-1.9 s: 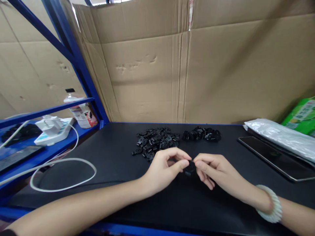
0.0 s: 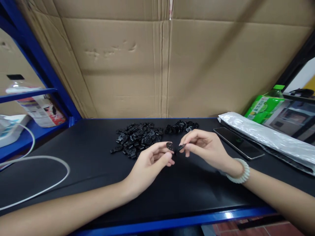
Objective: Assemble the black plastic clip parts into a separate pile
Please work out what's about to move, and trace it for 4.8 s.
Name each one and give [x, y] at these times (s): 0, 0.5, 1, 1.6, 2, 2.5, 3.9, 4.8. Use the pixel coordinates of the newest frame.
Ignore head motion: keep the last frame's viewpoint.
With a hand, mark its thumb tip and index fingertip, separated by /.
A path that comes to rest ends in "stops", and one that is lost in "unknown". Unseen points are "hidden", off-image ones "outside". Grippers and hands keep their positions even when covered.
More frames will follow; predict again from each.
black plastic clip: [173, 149] [176, 162] [178, 165] [179, 166] [176, 164] hidden hidden hidden
black plastic clip: hidden [188, 140] [188, 140] [188, 140] [188, 140] [188, 140] [172, 161] [171, 164]
left hand: [173, 154]/[174, 146] [173, 160]/[174, 166] [176, 161]/[175, 171] [176, 161]/[177, 169] [175, 159]/[173, 162] [133, 124]/[134, 122] [172, 157]/[170, 159] [173, 160]/[173, 160]
right hand: [184, 147]/[184, 146] [178, 155]/[176, 166] [174, 154]/[181, 170] [174, 156]/[183, 171] [175, 155]/[183, 172] [197, 121]/[194, 131] [172, 159]/[175, 163] [172, 159]/[176, 166]

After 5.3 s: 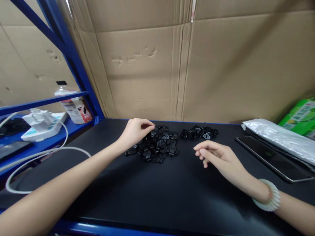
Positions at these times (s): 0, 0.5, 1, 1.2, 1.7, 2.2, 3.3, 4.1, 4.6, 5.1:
black plastic clip: hidden hidden hidden hidden [188, 163] [187, 165] [188, 170] [187, 172] [187, 172] [191, 174]
left hand: [153, 126]/[155, 127] [189, 182]/[194, 183] [189, 184]/[195, 185] [188, 182]/[196, 185] [186, 164]/[181, 163] [182, 162]/[184, 161] [189, 169]/[190, 163] [187, 169]/[188, 167] [187, 171]/[189, 166] [190, 172]/[194, 170]
right hand: [199, 149]/[194, 151] [202, 141]/[191, 140] [200, 142]/[187, 140] [207, 135]/[195, 130] [191, 164]/[191, 159] [191, 172]/[188, 169] [188, 163]/[194, 174] [188, 165]/[195, 175] [188, 172]/[198, 184] [194, 173]/[205, 184]

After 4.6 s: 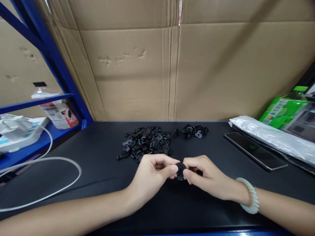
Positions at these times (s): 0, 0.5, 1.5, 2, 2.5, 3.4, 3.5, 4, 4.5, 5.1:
black plastic clip: hidden hidden hidden [185, 141] [184, 167] [182, 175] [182, 175] [182, 177] hidden hidden
black plastic clip: [176, 133] [176, 133] [176, 133] [176, 133] [176, 133] [176, 133] [176, 133] [176, 133] [176, 133] [182, 146]
left hand: [180, 170]/[182, 166] [182, 171]/[186, 168] [167, 152]/[174, 151] [179, 177]/[190, 165] [186, 181]/[187, 160] [184, 173]/[183, 169] [183, 172]/[183, 169] [182, 175]/[183, 172] [148, 128]/[151, 127] [184, 137]/[182, 132]
right hand: [181, 171]/[191, 182] [187, 172]/[197, 182] [187, 141]/[181, 139] [181, 134]/[179, 135] [182, 167]/[185, 166] [182, 168]/[194, 180] [181, 167]/[193, 179] [180, 169]/[191, 182] [184, 157]/[188, 170] [192, 159]/[197, 172]

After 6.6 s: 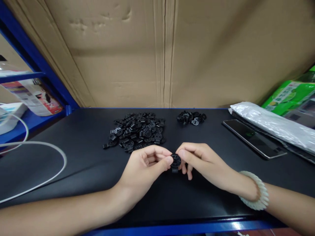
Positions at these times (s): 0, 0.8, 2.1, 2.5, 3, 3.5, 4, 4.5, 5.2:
black plastic clip: [175, 162] [146, 126] hidden hidden hidden hidden hidden hidden hidden
black plastic clip: hidden hidden hidden [185, 123] [173, 153] [173, 157] [174, 161] [174, 168] hidden
left hand: [175, 160]/[173, 159] [148, 126]/[147, 126] [171, 168]/[178, 170] [170, 160]/[174, 144] [172, 156]/[168, 159] [173, 157]/[168, 161] [177, 163]/[171, 166] [176, 162]/[170, 170] [139, 117]/[141, 117]
right hand: [176, 153]/[178, 166] [180, 151]/[173, 159] [185, 128]/[178, 120] [190, 125]/[185, 125] [173, 158]/[176, 146] [174, 153]/[177, 159] [175, 155]/[181, 163] [174, 162]/[181, 168] [197, 123]/[192, 132]

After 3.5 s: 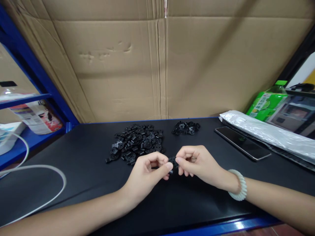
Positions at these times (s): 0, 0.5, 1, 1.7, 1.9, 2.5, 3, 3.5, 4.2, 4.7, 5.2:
black plastic clip: [173, 165] [175, 168] [175, 175] hidden hidden hidden hidden hidden hidden hidden hidden
black plastic clip: hidden hidden hidden hidden hidden [188, 128] [173, 156] [173, 166] [174, 168] hidden hidden
left hand: [174, 164]/[170, 168] [178, 170]/[173, 174] [176, 169]/[172, 177] [141, 130]/[142, 130] [165, 163]/[170, 161] [173, 178]/[180, 178] [178, 169]/[175, 160] [171, 162]/[171, 173] [173, 164]/[175, 162] [139, 131]/[144, 125] [173, 181]/[188, 179]
right hand: [174, 161]/[178, 166] [175, 162]/[182, 169] [175, 169]/[181, 175] [192, 132]/[188, 140] [203, 118]/[209, 126] [189, 128]/[191, 132] [181, 154]/[182, 159] [174, 161]/[179, 168] [175, 163]/[184, 175] [178, 151]/[178, 163] [186, 139]/[179, 136]

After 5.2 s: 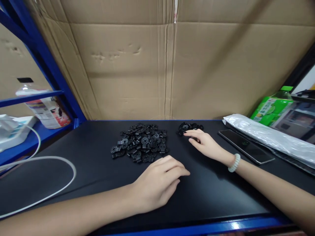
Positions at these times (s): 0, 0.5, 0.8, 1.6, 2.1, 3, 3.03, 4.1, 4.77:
black plastic clip: hidden [193, 136] [178, 156] [178, 167] [178, 168] [178, 169] [178, 169] [136, 127] hidden
left hand: [178, 178]/[192, 176] [181, 169]/[184, 162] [180, 162]/[177, 162] [176, 161]/[173, 179] [176, 163]/[172, 180] [177, 163]/[175, 173] [177, 163]/[174, 172] [137, 126]/[137, 129] [170, 175]/[178, 171]
right hand: [190, 139]/[183, 136] [194, 134]/[198, 129] [182, 156]/[185, 157] [179, 164]/[184, 167] [179, 164]/[184, 169] [177, 167]/[185, 171] [177, 167]/[185, 171] [185, 148]/[180, 151] [195, 138]/[193, 138]

